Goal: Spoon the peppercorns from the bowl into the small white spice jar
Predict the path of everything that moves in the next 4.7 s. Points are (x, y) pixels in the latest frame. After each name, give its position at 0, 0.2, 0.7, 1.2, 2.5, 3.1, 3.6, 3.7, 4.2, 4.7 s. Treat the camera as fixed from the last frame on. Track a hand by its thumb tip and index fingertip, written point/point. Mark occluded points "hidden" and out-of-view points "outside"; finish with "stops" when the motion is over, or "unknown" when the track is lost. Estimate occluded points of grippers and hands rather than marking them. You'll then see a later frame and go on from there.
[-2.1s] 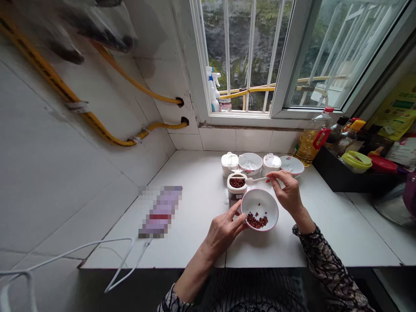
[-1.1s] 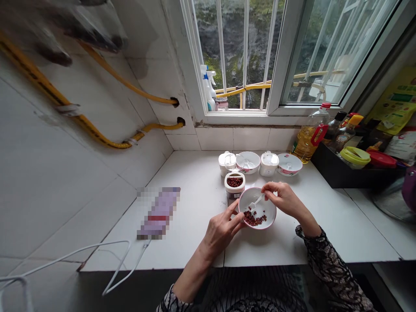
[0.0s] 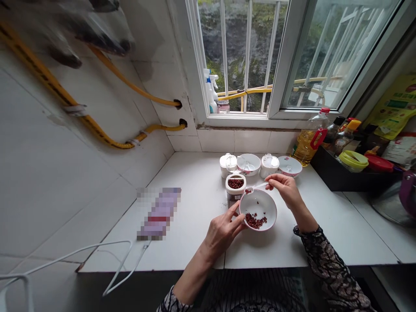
small white plastic spoon: (257, 187) (252, 176) (251, 179) (254, 207) (244, 179) (259, 207) (257, 205) (257, 204) (257, 196) (244, 176)
right hand: (267, 180)/(265, 181) (264, 172)/(260, 173) (264, 178)/(258, 180) (259, 197)/(254, 203) (253, 179)/(247, 182) (265, 197)/(260, 202) (266, 193)/(261, 198) (266, 193)/(262, 196) (265, 186)/(262, 188) (254, 176)/(248, 179)

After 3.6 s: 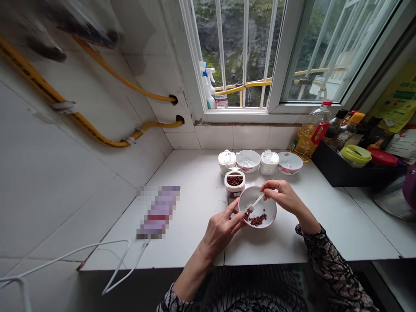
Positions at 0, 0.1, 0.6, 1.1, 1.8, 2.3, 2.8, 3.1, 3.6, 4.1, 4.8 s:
small white plastic spoon: (256, 202) (257, 201) (256, 193) (242, 173) (253, 205) (256, 200) (255, 188) (248, 172) (258, 192) (255, 205) (257, 197)
right hand: (265, 190)/(261, 195) (266, 190)/(261, 193) (264, 183)/(262, 184) (253, 173)/(246, 176) (258, 194)/(253, 200) (263, 189)/(260, 192) (264, 180)/(263, 181) (260, 169)/(256, 170) (266, 181)/(263, 185) (261, 195)/(256, 201) (264, 187)/(263, 189)

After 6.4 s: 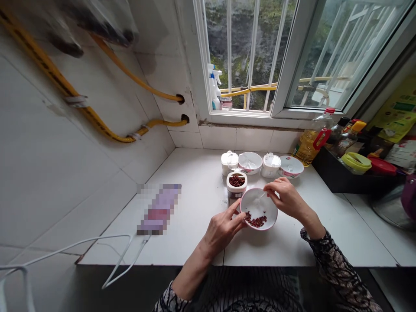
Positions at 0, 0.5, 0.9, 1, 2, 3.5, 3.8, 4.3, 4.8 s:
small white plastic spoon: (261, 197) (255, 210) (257, 206) (259, 205) (251, 174) (264, 200) (261, 186) (251, 175) (269, 203)
right hand: (267, 189)/(264, 194) (262, 197)/(257, 203) (264, 195)/(261, 198) (265, 194)/(262, 196) (265, 175)/(258, 178) (275, 191)/(272, 193) (271, 180)/(270, 180) (261, 176)/(255, 178) (277, 196)/(271, 200)

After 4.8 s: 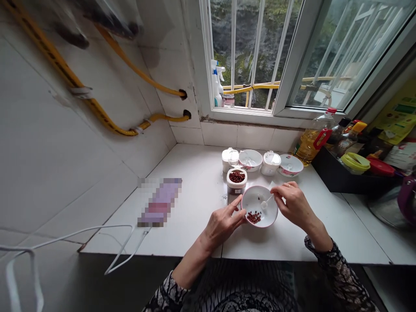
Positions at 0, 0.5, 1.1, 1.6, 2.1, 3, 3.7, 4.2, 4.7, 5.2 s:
small white plastic spoon: (268, 200) (259, 208) (265, 199) (254, 171) (260, 185) (263, 208) (267, 215) (267, 197) (246, 170) (264, 197)
right hand: (276, 193)/(270, 197) (270, 199)/(266, 201) (277, 192)/(274, 193) (267, 168)/(263, 168) (272, 180)/(268, 180) (276, 202)/(271, 204) (281, 212)/(277, 213) (282, 195)/(278, 194) (255, 172)/(248, 174) (279, 191)/(273, 191)

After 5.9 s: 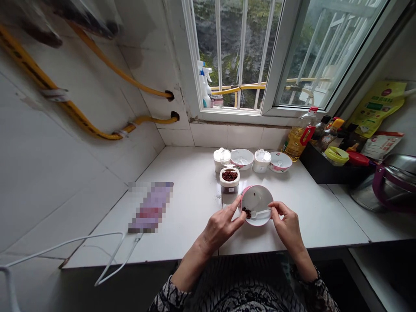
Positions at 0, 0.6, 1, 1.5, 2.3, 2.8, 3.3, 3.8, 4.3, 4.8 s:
white bowl with pink rim: (257, 205) (255, 204) (253, 201) (251, 201) (253, 202) (255, 204) (256, 204) (255, 204) (251, 200) (250, 199)
small white plastic spoon: (260, 212) (262, 207) (259, 196) (240, 169) (257, 200) (261, 207) (255, 210) (255, 205) (257, 193) (243, 169)
left hand: (235, 214)/(243, 213) (241, 214)/(241, 210) (240, 211)/(239, 208) (240, 211)/(237, 208) (240, 213)/(239, 210) (234, 212)/(240, 212) (235, 214)/(243, 213) (237, 214)/(242, 211) (239, 210)/(238, 207) (238, 210)/(237, 206)
right hand: (271, 207)/(266, 208) (275, 204)/(272, 204) (271, 193)/(268, 193) (247, 170)/(242, 171) (271, 197)/(267, 196) (274, 204)/(268, 204) (264, 209)/(260, 212) (267, 206)/(264, 207) (269, 197)/(267, 196) (252, 171)/(249, 171)

